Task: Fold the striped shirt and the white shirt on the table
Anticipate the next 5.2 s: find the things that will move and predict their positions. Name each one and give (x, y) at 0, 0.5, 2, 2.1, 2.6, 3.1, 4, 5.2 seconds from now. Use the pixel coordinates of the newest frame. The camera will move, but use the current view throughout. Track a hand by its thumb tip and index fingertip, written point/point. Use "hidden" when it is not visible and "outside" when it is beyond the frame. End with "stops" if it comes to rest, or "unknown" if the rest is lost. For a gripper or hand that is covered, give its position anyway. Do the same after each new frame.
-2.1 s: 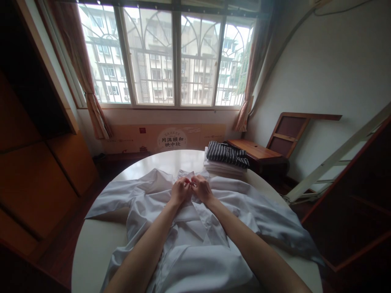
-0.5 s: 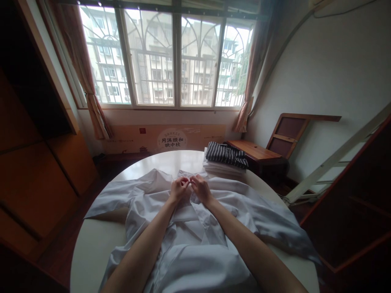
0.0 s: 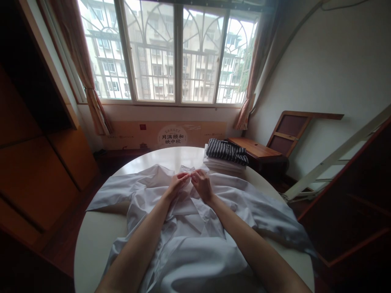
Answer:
right hand: (193, 178)/(190, 179) (191, 179)/(190, 176) (187, 185)/(190, 177) (187, 188)/(191, 181) (193, 186)/(194, 183) (195, 186)/(196, 179) (191, 184)/(193, 179) (192, 183)/(191, 181)

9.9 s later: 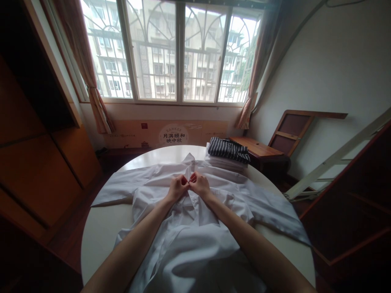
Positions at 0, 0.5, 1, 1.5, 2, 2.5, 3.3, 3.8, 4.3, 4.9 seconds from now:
left hand: (188, 184)/(187, 185) (188, 184)/(187, 185) (188, 182)/(188, 184) (188, 182)/(186, 185) (188, 183)/(186, 185) (188, 183)/(188, 184) (188, 183)/(186, 185) (191, 182)/(187, 183) (186, 179)/(184, 179) (182, 179)/(183, 178)

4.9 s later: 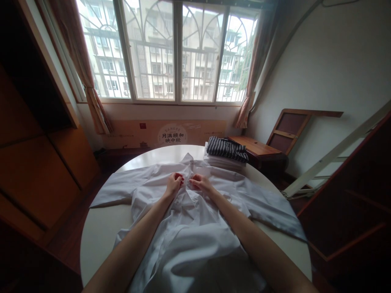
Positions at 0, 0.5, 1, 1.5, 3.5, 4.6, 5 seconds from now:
white button-up shirt: (189, 213) (189, 213) (190, 213) (191, 212) (188, 216) (187, 223) (188, 222)
left hand: (181, 179)/(182, 177) (182, 179)/(184, 179) (187, 188)/(191, 183) (188, 190)/(189, 179) (153, 191)/(155, 184) (152, 186)/(154, 180) (151, 186)/(154, 181)
right hand: (190, 181)/(193, 182) (188, 184)/(189, 186) (199, 180)/(200, 175) (200, 180)/(200, 180) (203, 222)/(206, 222) outside outside

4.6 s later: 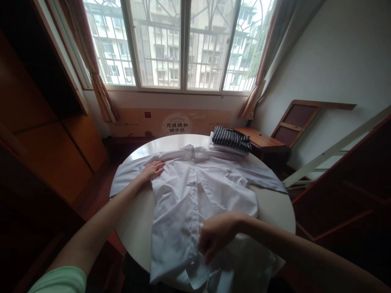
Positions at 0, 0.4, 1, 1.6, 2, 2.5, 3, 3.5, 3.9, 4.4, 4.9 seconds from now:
white button-up shirt: (197, 195) (197, 195) (195, 193) (195, 187) (195, 185) (195, 182) (195, 184) (195, 185) (196, 185) (196, 188) (198, 192)
left hand: (163, 169)/(165, 164) (163, 169)/(165, 164) (162, 168)/(165, 164) (167, 160)/(169, 157) (191, 180)/(191, 174) (186, 172)/(187, 166) (186, 171)/(186, 166) (186, 170)/(186, 165) (184, 189)/(183, 188) (166, 196)/(164, 208) (189, 185)/(187, 188)
right hand: (206, 264)/(214, 261) (177, 258)/(178, 252) (205, 183)/(204, 179) (201, 176)/(206, 165) (200, 175)/(204, 167) (222, 194)/(228, 197) (243, 220)/(240, 222) (296, 261)/(299, 267) (253, 260)/(243, 240) (262, 224)/(260, 228) (217, 193)/(217, 194)

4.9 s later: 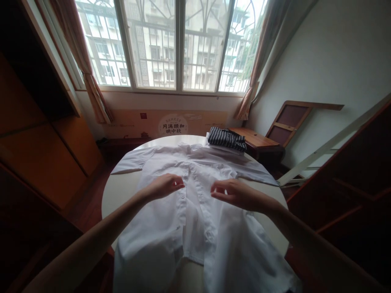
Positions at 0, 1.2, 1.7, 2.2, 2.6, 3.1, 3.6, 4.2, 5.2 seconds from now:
left hand: (184, 187)/(182, 190) (187, 172)/(188, 173) (185, 178)/(184, 180) (189, 174)/(189, 175) (189, 173)/(187, 173) (189, 173)/(187, 172) (187, 173)/(186, 173) (186, 174)/(186, 173) (186, 175)/(186, 177)
right hand: (211, 195)/(212, 196) (186, 173)/(190, 176) (191, 172)/(192, 174) (192, 171)/(194, 173) (191, 173)/(192, 174) stops

